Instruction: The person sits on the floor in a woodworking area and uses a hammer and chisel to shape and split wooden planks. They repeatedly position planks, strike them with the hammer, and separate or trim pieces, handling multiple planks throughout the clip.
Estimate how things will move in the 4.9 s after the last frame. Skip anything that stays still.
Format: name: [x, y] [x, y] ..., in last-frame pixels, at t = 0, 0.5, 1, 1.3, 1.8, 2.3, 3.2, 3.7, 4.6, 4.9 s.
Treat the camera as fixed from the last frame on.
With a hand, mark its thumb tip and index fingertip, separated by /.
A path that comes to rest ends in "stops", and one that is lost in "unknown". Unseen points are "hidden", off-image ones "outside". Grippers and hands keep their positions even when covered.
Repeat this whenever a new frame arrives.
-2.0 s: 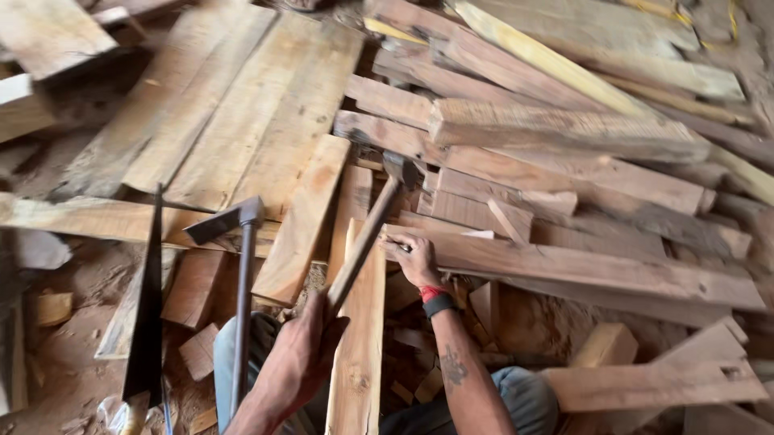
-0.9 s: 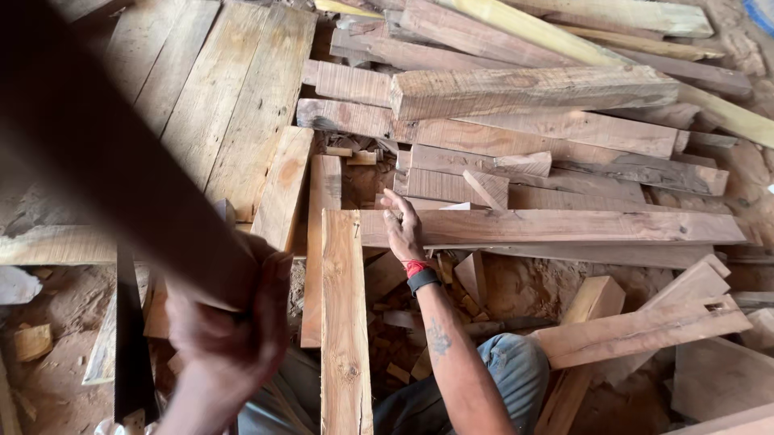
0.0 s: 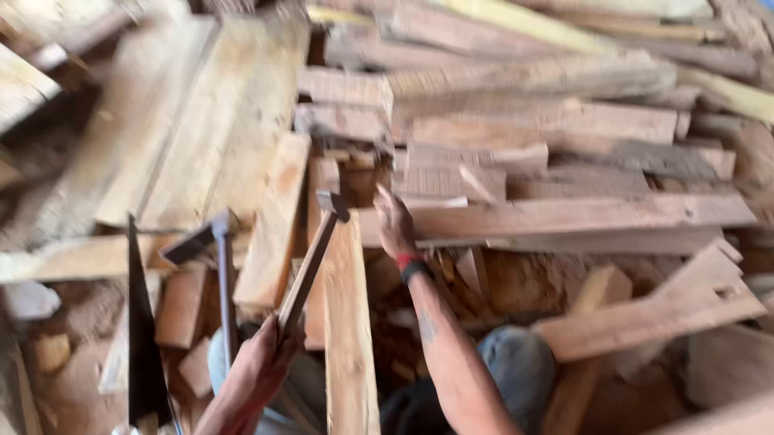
wooden-handled hammer: [310, 263] [243, 253] [125, 235] [304, 271] [172, 344] [154, 263] [328, 289] [310, 363] [305, 359] [305, 359]
thick pale wooden post: [351, 326] [351, 326] [351, 326] [351, 326] [351, 326] [351, 326] [351, 326] [351, 326] [404, 332] [409, 337]
long reddish wooden rail: [554, 216] [555, 217] [556, 217] [554, 215] [553, 218] [552, 216] [553, 219] [551, 217] [549, 212] [538, 219]
left hand: [286, 322]/[288, 324] [277, 309]/[274, 317] [98, 293]/[123, 290] [298, 331]/[294, 344] [248, 311]/[245, 315] [167, 291]/[140, 268] [301, 351]/[291, 347] outside/[295, 409] outside/[363, 400] [416, 401]/[416, 340]
right hand: [382, 208]/[380, 181] [383, 205]/[385, 181] [387, 208]/[389, 182] [387, 207]/[390, 181] [392, 207]/[394, 183] [391, 207]/[394, 181] [390, 209]/[391, 184] [404, 240]/[401, 241] [434, 355]/[416, 349] [491, 332]/[470, 321]

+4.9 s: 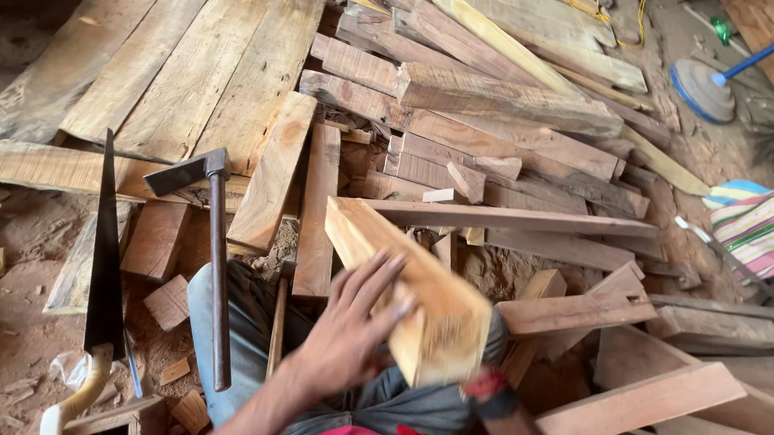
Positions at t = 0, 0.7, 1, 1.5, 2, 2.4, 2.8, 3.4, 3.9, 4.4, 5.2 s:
thick pale wooden post: [409, 288] [375, 216] [379, 211] [360, 176] [341, 130] [324, 146] [313, 136] [304, 149] [315, 146] [317, 132] [317, 132]
long reddish wooden rail: [508, 217] [529, 220] [541, 242] [570, 238] [557, 277] [528, 293] [537, 270] [554, 230] [431, 236] [545, 294] [545, 294]
triangular wooden block: [467, 181] [467, 181] [467, 181] [467, 181] [467, 181] [467, 181] [467, 181] [464, 195] [469, 185] [435, 239] [370, 255]
left hand: [394, 354]/[416, 291] [344, 254]/[332, 172] [328, 253]/[328, 165] [438, 248]/[439, 214] [350, 17]/[361, 16] [327, 11]/[346, 11] [280, 52]/[288, 33] [296, 99]/[292, 91] [288, 98]/[299, 92] [391, 249]/[387, 219] [359, 258]/[357, 245]
right hand: [450, 312]/[430, 303] [468, 294]/[483, 283] [486, 264]/[507, 231] [499, 224]/[496, 217] [522, 276]/[528, 258] [483, 289]/[493, 267] [494, 244]/[494, 254] [465, 215]/[479, 210] [477, 200]/[488, 201] [452, 267]/[434, 274] [390, 280]/[408, 222]

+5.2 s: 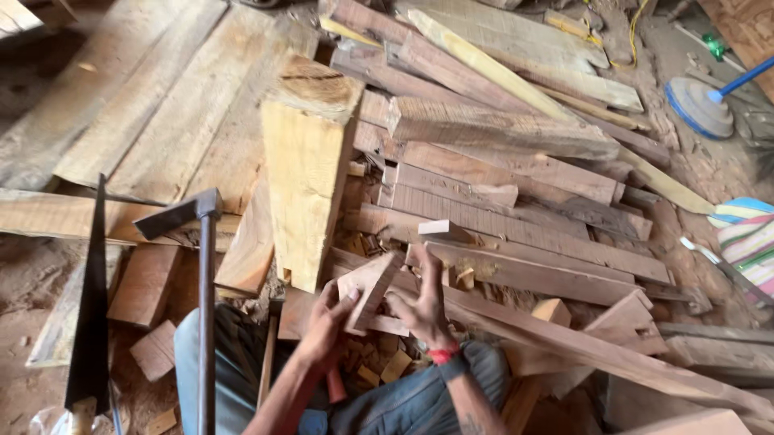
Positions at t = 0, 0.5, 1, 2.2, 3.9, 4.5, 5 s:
triangular wooden block: [369, 288] [373, 275] [381, 291] [367, 361] stops
triangular wooden wedge: [497, 193] [497, 193] [497, 193] [497, 193] [500, 210] [397, 276] [372, 270]
left hand: [358, 292]/[356, 277] [359, 285]/[357, 270] [368, 308]/[365, 290] [302, 355]/[305, 346] unknown
right hand: [389, 314]/[406, 253] [377, 302]/[410, 244] [392, 305]/[419, 266] [429, 293]/[434, 281] [525, 197]/[495, 188] [406, 263]/[407, 258] [376, 302]/[389, 257]

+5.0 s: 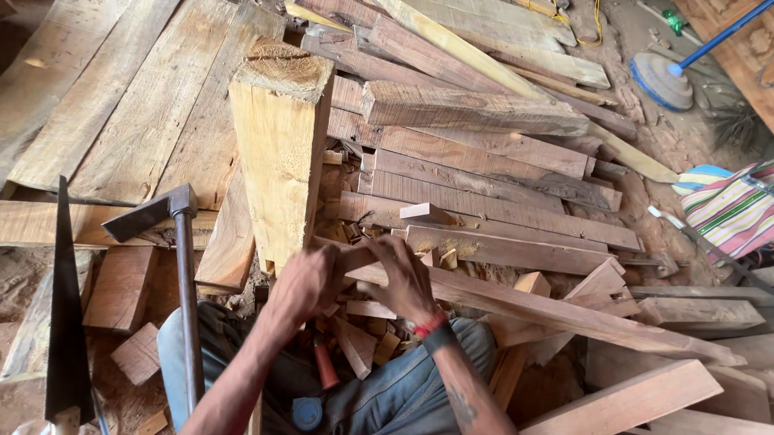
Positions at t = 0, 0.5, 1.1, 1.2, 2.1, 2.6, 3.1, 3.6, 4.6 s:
triangular wooden wedge: [354, 257] [339, 238] [340, 239] [339, 239] [340, 241] [338, 240] [344, 246] stops
left hand: [338, 261]/[337, 256] [272, 333]/[266, 309] [283, 363]/[283, 352] [283, 363]/[282, 352] [283, 361]/[283, 354] [281, 357]/[282, 351] [280, 355]/[280, 349] stops
right hand: [360, 288]/[371, 243] [342, 258]/[355, 237] [341, 260]/[355, 235] [341, 261]/[354, 239] [340, 263]/[356, 239] [341, 266]/[358, 244] [368, 280]/[373, 246] stops

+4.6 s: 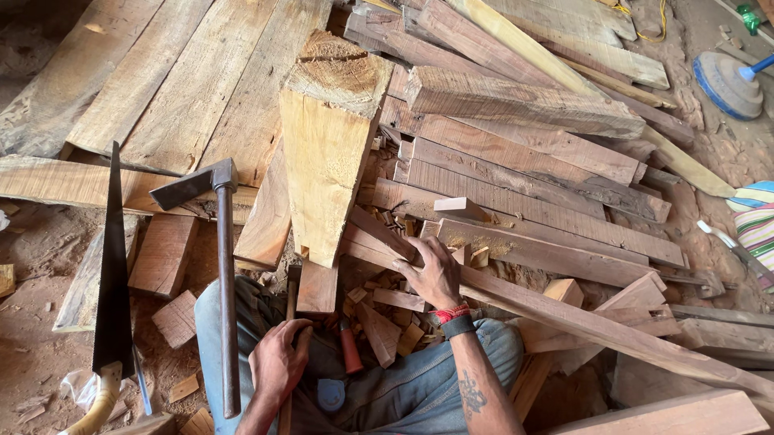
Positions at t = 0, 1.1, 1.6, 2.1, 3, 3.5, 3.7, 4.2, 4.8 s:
triangular wooden wedge: [381, 233] [380, 233] [380, 234] [445, 207] stops
triangular wooden block: hidden hidden hidden [421, 276] [423, 308] [407, 304] [404, 284] [393, 266] [397, 279]
left hand: [308, 329]/[308, 323] [307, 328]/[306, 322] [306, 330]/[305, 322] [306, 331]/[305, 323] [406, 370]/[397, 314] [381, 333]/[386, 306] [380, 315]/[377, 281] [374, 297]/[358, 273] [380, 309]/[373, 281]
right hand: [397, 264]/[411, 238] [393, 264]/[406, 236] [396, 266]/[406, 236] [433, 273]/[447, 258] [427, 322]/[409, 301] [444, 320]/[460, 291] [423, 312]/[453, 286] [404, 284]/[450, 254] [404, 300]/[423, 271]

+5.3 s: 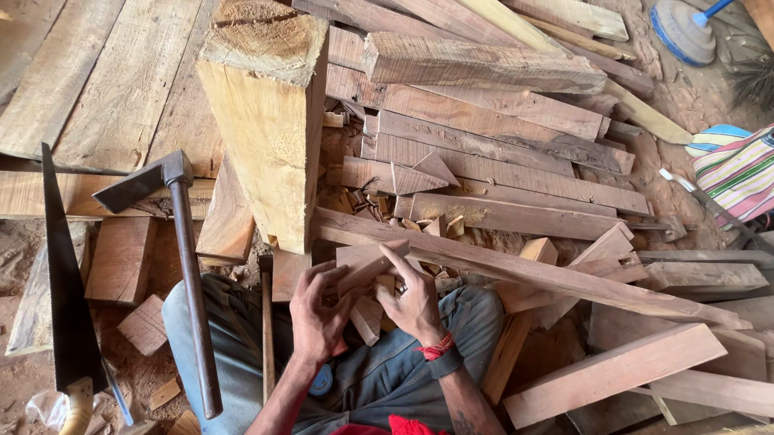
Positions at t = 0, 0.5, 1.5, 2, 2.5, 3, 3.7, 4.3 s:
wooden-handled hammer: [267, 329] [267, 329] [267, 329] [267, 329] [267, 329] [260, 341] [255, 318] [341, 286]
triangular wooden block: [368, 263] [360, 208] [331, 206] stops
left hand: [356, 293]/[345, 268] [359, 318]/[356, 295] [339, 341]/[336, 330] [335, 340]/[332, 325] [314, 310]/[312, 295] [285, 334]/[257, 299] [242, 373]/[239, 326] [291, 375]/[280, 330]
right hand: [381, 285]/[386, 243] [367, 226]/[396, 185] [330, 231]/[338, 199] [333, 233]/[344, 188] [392, 324]/[398, 300] [394, 285]/[391, 278] [367, 203]/[372, 196] [362, 219]/[362, 215]

